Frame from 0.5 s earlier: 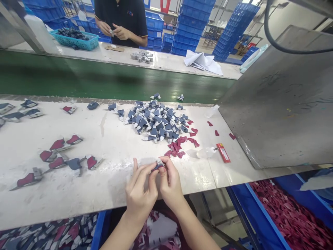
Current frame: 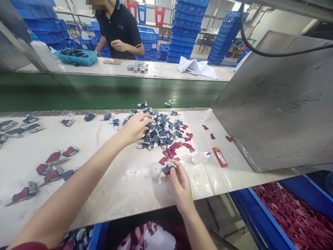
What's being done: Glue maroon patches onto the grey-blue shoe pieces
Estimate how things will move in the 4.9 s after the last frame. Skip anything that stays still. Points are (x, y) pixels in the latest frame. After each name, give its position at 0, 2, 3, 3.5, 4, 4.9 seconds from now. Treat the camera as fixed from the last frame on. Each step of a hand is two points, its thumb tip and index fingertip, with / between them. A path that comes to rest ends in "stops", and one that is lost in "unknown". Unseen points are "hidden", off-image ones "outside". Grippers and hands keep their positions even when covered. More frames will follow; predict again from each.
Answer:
grey-blue shoe piece with maroon patch: (168, 168) (163, 165) (166, 166) (150, 170) (143, 183) hidden
grey-blue shoe piece: (169, 103) (144, 98) hidden hidden hidden hidden
left hand: (147, 127)/(154, 123) (148, 103)/(143, 103) (123, 115)/(118, 118) (147, 175)/(148, 168) (146, 186)/(148, 180) unknown
right hand: (172, 168)/(168, 162) (164, 170)/(162, 168) (169, 167)/(166, 162) (155, 171)/(158, 169) (150, 185)/(147, 177) (197, 165)/(202, 162)

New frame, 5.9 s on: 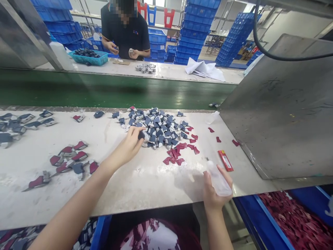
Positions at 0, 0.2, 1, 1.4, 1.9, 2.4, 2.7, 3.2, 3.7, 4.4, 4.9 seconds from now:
grey-blue shoe piece: (142, 135) (145, 159) (147, 167) stops
clear plastic glue bottle: (219, 180) (217, 188) (179, 179) (171, 172) (169, 171) (171, 170) (171, 170) (173, 171) (173, 173) (166, 171) (166, 171)
left hand: (143, 138)/(146, 130) (142, 155)/(143, 141) (150, 167)/(151, 166) (149, 169)/(149, 164) stops
right hand: (204, 172)/(216, 168) (204, 176)/(210, 174) (170, 176)/(174, 169) (165, 170)/(167, 164) (164, 168)/(165, 164) (165, 167)/(165, 163) (167, 167)/(166, 164) (169, 168)/(168, 165) (169, 169)/(167, 168) (163, 167)/(161, 166) (163, 168)/(161, 166)

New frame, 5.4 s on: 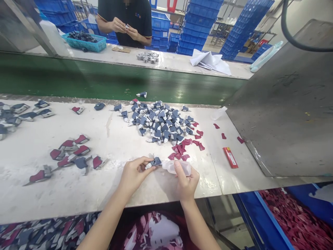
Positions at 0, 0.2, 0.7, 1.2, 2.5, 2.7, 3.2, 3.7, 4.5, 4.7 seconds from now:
grey-blue shoe piece: (155, 162) (154, 162) (155, 164) (155, 164) (159, 170) (156, 168) (150, 167) (158, 177) (164, 179) (164, 173)
clear plastic glue bottle: (177, 167) (180, 167) (218, 157) (217, 154) (215, 156) stops
grey-blue shoe piece: (142, 94) (142, 94) (142, 94) (126, 92) (130, 146) stops
maroon patch: hidden hidden hidden hidden (183, 158) (176, 159) (173, 167) (174, 184) (167, 186) (167, 180)
left hand: (156, 166)/(154, 162) (156, 167)/(153, 161) (151, 146)/(147, 139) (133, 97)/(128, 91) (152, 171)/(155, 168) (150, 170)/(151, 167) (146, 172)/(145, 167) (155, 183)/(154, 175) (163, 188)/(162, 180) (164, 179)/(162, 175)
right hand: (176, 162)/(172, 167) (179, 161)/(176, 169) (213, 156)/(217, 154) (215, 158)/(226, 156) (181, 159)/(188, 160) (174, 162)/(180, 162) (170, 166)/(177, 171) (175, 185)/(168, 180) (171, 185)/(179, 182) (168, 179)/(174, 173)

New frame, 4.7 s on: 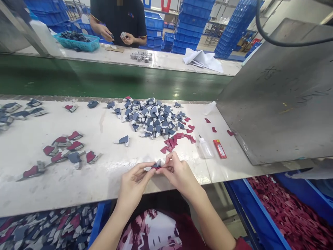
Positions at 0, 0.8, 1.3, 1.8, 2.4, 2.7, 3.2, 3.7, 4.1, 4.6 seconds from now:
grey-blue shoe piece: (156, 165) (150, 163) (149, 166) (150, 166) (146, 164) (147, 170) (150, 173) (145, 172) (56, 145) (60, 141)
maroon patch: (158, 170) (152, 167) (151, 171) (150, 170) (147, 163) (147, 167) (147, 169) (147, 172) (59, 143) (60, 140)
left hand: (155, 170)/(153, 166) (152, 165)/(148, 160) (149, 169)/(145, 166) (150, 170)/(146, 167) (140, 164)/(141, 160) (142, 163)/(145, 162) (146, 167)/(148, 167) (144, 171)/(143, 167) (67, 147)/(58, 140) (150, 111)/(146, 108)
right hand: (159, 169)/(165, 164) (156, 166)/(153, 161) (154, 170)/(151, 161) (155, 167)/(149, 158) (143, 176)/(150, 150) (154, 167)/(146, 163) (157, 169)/(148, 166) (150, 174)/(145, 179) (183, 151)/(183, 147) (197, 147)/(209, 144)

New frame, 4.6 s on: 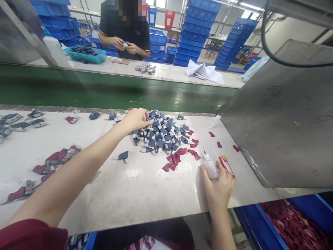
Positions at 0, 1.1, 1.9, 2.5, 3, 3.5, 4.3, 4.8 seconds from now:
clear plastic glue bottle: (210, 167) (207, 166) (209, 181) (171, 188) (169, 187) (173, 187) (167, 185) (167, 186)
grey-blue shoe piece: (148, 119) (123, 177) (137, 174) (146, 178) stops
left hand: (152, 125)/(149, 121) (133, 174)/(126, 156) (134, 175)/(129, 175) (146, 182)/(143, 177) stops
right hand: (203, 166)/(215, 161) (202, 166)/(210, 162) (201, 180)/(204, 171) (166, 188)/(168, 180) (164, 185)/(164, 180) (169, 185)/(168, 181) (161, 184)/(161, 178) (163, 184)/(161, 181)

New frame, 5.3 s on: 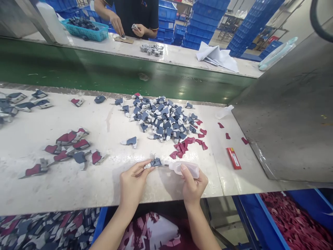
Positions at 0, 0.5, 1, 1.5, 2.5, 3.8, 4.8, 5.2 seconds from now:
clear plastic glue bottle: (185, 169) (216, 154) stops
grey-blue shoe piece: (155, 163) (154, 162) (149, 160) (155, 160) (154, 165) (159, 167) (158, 176) (155, 170)
maroon patch: hidden hidden (185, 148) (165, 160) (159, 169) (160, 169) (161, 175) (156, 174)
left hand: (152, 167)/(150, 161) (152, 165)/(150, 161) (148, 163)/(144, 160) (153, 165)/(150, 161) (156, 169)/(151, 163) (154, 172)/(159, 165) (161, 179)/(161, 170) (157, 177)/(156, 167)
right hand: (183, 166)/(180, 171) (209, 153)/(218, 149) (183, 149)/(187, 149) (170, 158)/(169, 156) (162, 167)/(162, 158) (165, 168)/(160, 167) (168, 177)/(163, 180) (162, 172)/(160, 164)

